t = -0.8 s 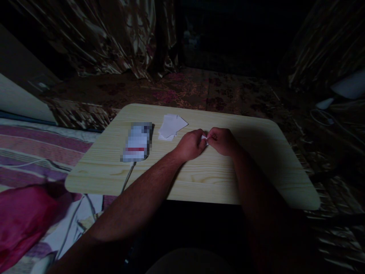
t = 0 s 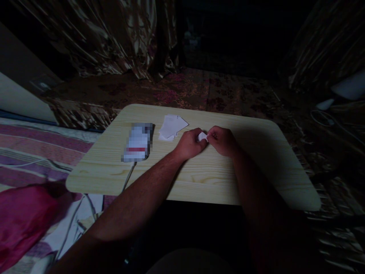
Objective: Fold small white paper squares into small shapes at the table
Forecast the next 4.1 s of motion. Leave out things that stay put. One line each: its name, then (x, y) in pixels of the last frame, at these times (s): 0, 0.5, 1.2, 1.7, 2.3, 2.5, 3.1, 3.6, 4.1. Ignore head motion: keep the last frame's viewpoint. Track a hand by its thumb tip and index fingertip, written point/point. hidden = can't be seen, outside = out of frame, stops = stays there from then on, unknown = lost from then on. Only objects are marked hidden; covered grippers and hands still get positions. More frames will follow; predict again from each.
small folded white paper: (203, 137) (201, 134) (202, 132) (201, 131) (203, 129) stops
left hand: (206, 140)/(204, 140) (207, 138)/(203, 135) (205, 136)/(200, 127) stops

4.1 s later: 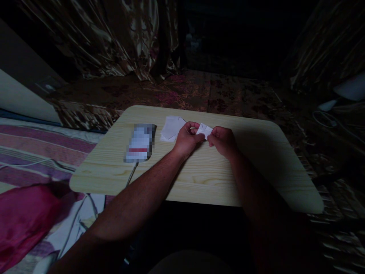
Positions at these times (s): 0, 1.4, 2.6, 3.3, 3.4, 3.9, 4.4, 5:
left hand: (206, 136)/(200, 127) (208, 138)/(201, 129) (208, 140)/(203, 131) (208, 142)/(204, 133) (208, 141)/(204, 133) (204, 133)/(201, 132) (205, 139)/(201, 139) (204, 134)/(200, 135)

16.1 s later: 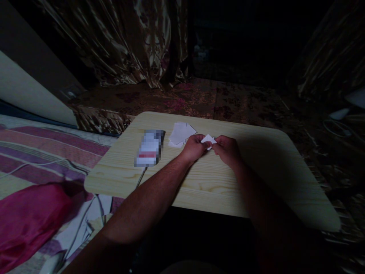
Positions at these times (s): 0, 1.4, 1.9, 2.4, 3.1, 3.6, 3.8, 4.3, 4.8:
small folded white paper: (209, 140) (213, 137) (214, 142) (212, 147) (209, 141) (207, 139) (208, 139) (208, 140) (210, 151)
left hand: (213, 144)/(209, 145) (213, 141)/(209, 140) (212, 141)/(210, 136) (212, 142)/(211, 136) (214, 143)/(210, 143) (211, 140)/(207, 134) (211, 140)/(208, 133) (210, 140)/(211, 134) (212, 148)/(213, 144)
right hand: (213, 145)/(215, 148) (218, 143)/(219, 145) (215, 143)/(217, 146) (215, 142)/(215, 140) (215, 141)/(216, 141) (214, 142)/(216, 140) (215, 142)/(216, 139) (215, 143)/(214, 139) (217, 149)/(216, 149)

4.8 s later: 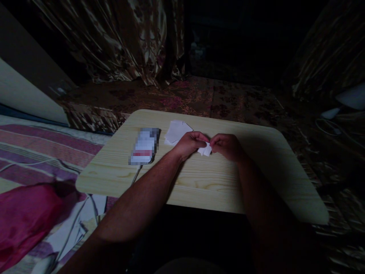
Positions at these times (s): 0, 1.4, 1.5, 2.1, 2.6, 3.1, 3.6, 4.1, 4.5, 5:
small folded white paper: (205, 149) (208, 158) (208, 158) (210, 157) (210, 157) (211, 157) (211, 158) (210, 149) stops
left hand: (208, 146)/(208, 142) (210, 155)/(210, 146) (210, 156)/(210, 145) (210, 155)/(208, 145) (210, 155)/(208, 144) (211, 156)/(209, 145) (212, 156)/(210, 145) (211, 148)/(206, 138) stops

